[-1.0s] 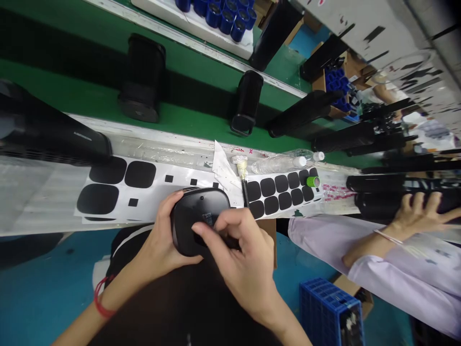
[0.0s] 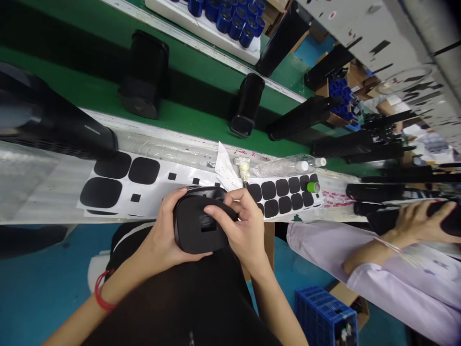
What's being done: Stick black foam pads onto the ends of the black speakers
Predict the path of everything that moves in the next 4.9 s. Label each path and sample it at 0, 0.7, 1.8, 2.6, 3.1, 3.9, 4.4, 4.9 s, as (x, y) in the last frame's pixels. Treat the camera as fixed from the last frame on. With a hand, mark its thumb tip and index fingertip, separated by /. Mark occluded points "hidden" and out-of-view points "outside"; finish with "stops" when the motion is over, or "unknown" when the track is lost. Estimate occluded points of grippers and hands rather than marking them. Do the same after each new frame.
black foam pad: (205, 224) (204, 223) (205, 220) (204, 220) (206, 214) (207, 218) (208, 217) (209, 222)
left hand: (207, 247)/(184, 191) (208, 252)/(182, 189) (189, 226)/(184, 189) (195, 219)/(188, 188) (195, 216)/(187, 186) (200, 185)/(203, 182) (201, 185)/(202, 182) (208, 188)/(205, 189)
right hand: (205, 208)/(224, 210) (205, 205)/(224, 209) (207, 202)/(224, 207) (211, 207)/(222, 206) (215, 222)/(230, 195) (228, 187)/(214, 179) (221, 233)/(227, 177) (236, 190)/(219, 192)

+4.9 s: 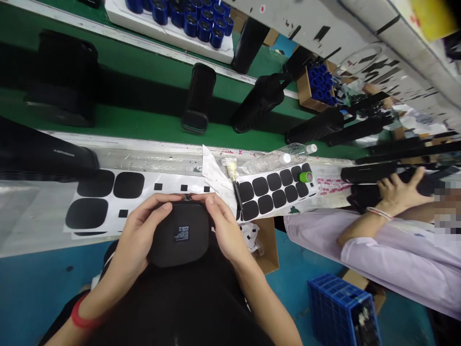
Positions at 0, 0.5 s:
right hand: (206, 197)/(191, 200) (196, 203)/(186, 200)

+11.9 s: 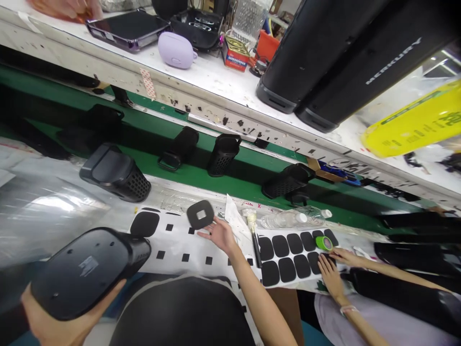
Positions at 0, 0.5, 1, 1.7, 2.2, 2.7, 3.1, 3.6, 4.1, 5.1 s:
black speaker: hidden (207, 265) (218, 261) (221, 264) (223, 262) (222, 262) (222, 261) (221, 262) (221, 260) (217, 262)
black foam pad: (200, 214) (217, 261) (220, 268) (224, 271) (225, 269) (225, 268) (225, 267) (224, 267) (224, 265) (218, 263)
right hand: (211, 212)/(205, 219) (230, 244)/(235, 237) (226, 255)/(232, 246) (231, 259)/(239, 253) (231, 259)/(239, 253) (230, 258)/(239, 252) (231, 258)/(241, 251) (230, 258)/(239, 252) (229, 257)/(238, 250) (249, 254)/(247, 239)

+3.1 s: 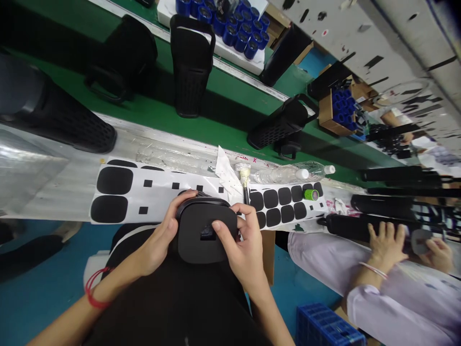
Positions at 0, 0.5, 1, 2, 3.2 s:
black foam pad: (207, 233) (206, 233) (205, 231) (199, 227) (200, 227)
left hand: (173, 214)/(194, 194) (171, 215)/(193, 195) (187, 244)/(194, 194) (189, 244)/(189, 193) (201, 197)/(201, 191)
right hand: (215, 223)/(228, 215) (213, 223)/(225, 214) (212, 222)/(225, 213) (237, 220)/(236, 201) (218, 197)/(208, 188)

